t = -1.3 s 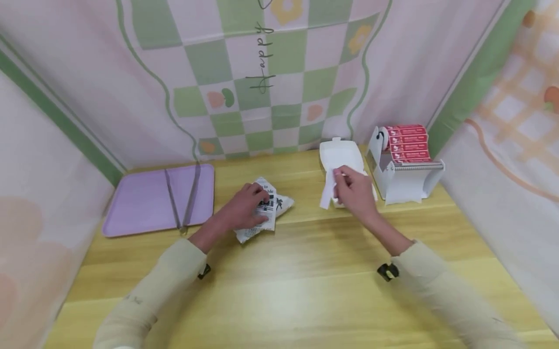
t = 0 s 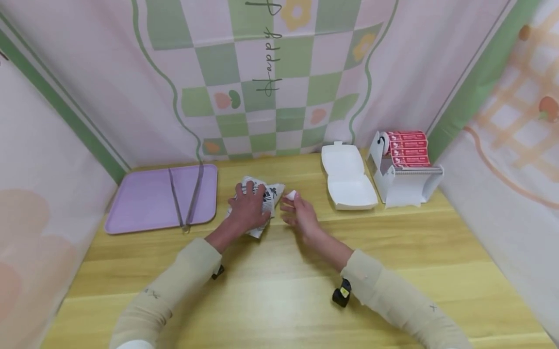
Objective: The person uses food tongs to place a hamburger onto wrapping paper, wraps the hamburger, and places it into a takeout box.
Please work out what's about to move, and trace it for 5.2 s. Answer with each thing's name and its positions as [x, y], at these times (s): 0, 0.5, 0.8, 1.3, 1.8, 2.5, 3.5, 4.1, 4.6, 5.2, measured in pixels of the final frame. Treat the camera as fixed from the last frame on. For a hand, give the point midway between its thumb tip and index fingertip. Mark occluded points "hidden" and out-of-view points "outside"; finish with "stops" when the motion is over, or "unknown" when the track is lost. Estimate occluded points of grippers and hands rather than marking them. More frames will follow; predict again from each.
red and white sticker label: [291, 196] [279, 206] [277, 205] [274, 207] [274, 211] [292, 209] [271, 217] [271, 215] stops
right hand: [301, 194] [293, 206] [291, 207] [284, 205] [290, 203] [299, 203] [287, 206] [284, 205] [286, 195] [286, 202]

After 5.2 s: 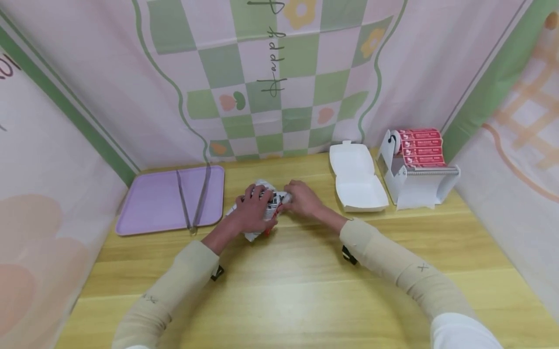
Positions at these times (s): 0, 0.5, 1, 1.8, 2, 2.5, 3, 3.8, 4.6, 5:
hamburger wrapped in printed paper: [261, 207] [261, 208] [262, 205] [263, 205] [264, 206] [266, 207] [269, 210] [268, 213] [264, 218] [282, 216]
red and white sticker label: [273, 219] [273, 219] [271, 220] [272, 220] [274, 218] [273, 222] [275, 224] [271, 228] [265, 233] [281, 231]
clamshell takeout box: [357, 178] [357, 178] [357, 178] [357, 178] [357, 178] [357, 178] [357, 178] [351, 179] [321, 200] [310, 204]
left hand: [286, 209] [284, 212] [281, 215] [281, 214] [284, 213] [282, 218] [278, 217] [278, 215] [280, 215] [299, 213]
right hand: [293, 204] [294, 206] [295, 208] [294, 210] [294, 210] [295, 214] [314, 208] [387, 194] [357, 210] [346, 215]

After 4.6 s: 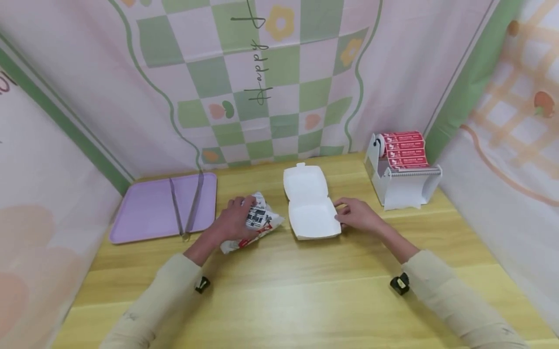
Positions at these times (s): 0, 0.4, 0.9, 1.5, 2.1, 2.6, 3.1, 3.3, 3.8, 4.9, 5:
hamburger wrapped in printed paper: [254, 221] [271, 219] [302, 217] [302, 223] [301, 221] [291, 221] [294, 220] [296, 222] [297, 223] stops
red and white sticker label: [256, 236] [270, 233] [297, 234] [296, 240] [295, 238] [283, 237] [286, 238] [292, 238] [298, 239] [293, 242] [293, 242]
clamshell takeout box: [310, 203] [299, 207] [296, 204] [296, 204] [296, 204] [295, 205] [297, 204] [298, 205] [296, 204] [292, 206] [292, 206]
left hand: [270, 218] [287, 215] [318, 216] [321, 223] [318, 222] [311, 223] [316, 222] [317, 224] [320, 227] [287, 207] [288, 214]
right hand: [345, 212] [334, 216] [335, 215] [344, 212] [332, 205] [332, 211] [332, 213] [331, 214] [329, 213] [327, 205] [324, 205]

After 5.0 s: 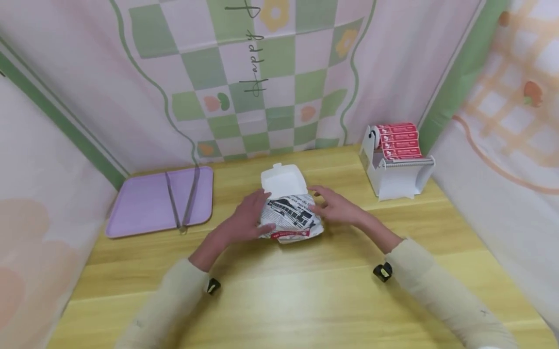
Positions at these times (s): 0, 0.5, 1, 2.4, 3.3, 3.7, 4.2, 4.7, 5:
hamburger wrapped in printed paper: [290, 217] [292, 217] [291, 216] [274, 222] [272, 221] [270, 217] [262, 205] [257, 200] [257, 200]
clamshell takeout box: [288, 199] [286, 198] [290, 196] [290, 212] [294, 212] [294, 210] [284, 203] [278, 199] [278, 200]
left hand: [285, 206] [294, 215] [310, 221] unknown
right hand: [320, 198] [310, 210] [307, 169] [302, 215] [298, 220] [297, 217] [284, 206] stops

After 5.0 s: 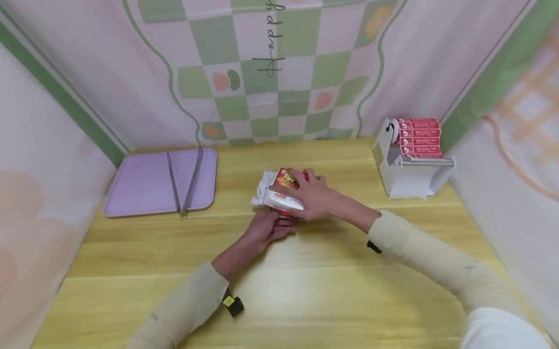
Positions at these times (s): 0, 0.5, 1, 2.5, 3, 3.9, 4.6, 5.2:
clamshell takeout box: [286, 192] [289, 194] [291, 194] [291, 196] [292, 196] [296, 198] stops
left hand: [295, 212] [300, 211] [302, 214] [304, 218] [303, 215] [303, 218] [304, 217] [306, 222]
right hand: [289, 198] [290, 201] [294, 199] [293, 203] [294, 207] [296, 210] stops

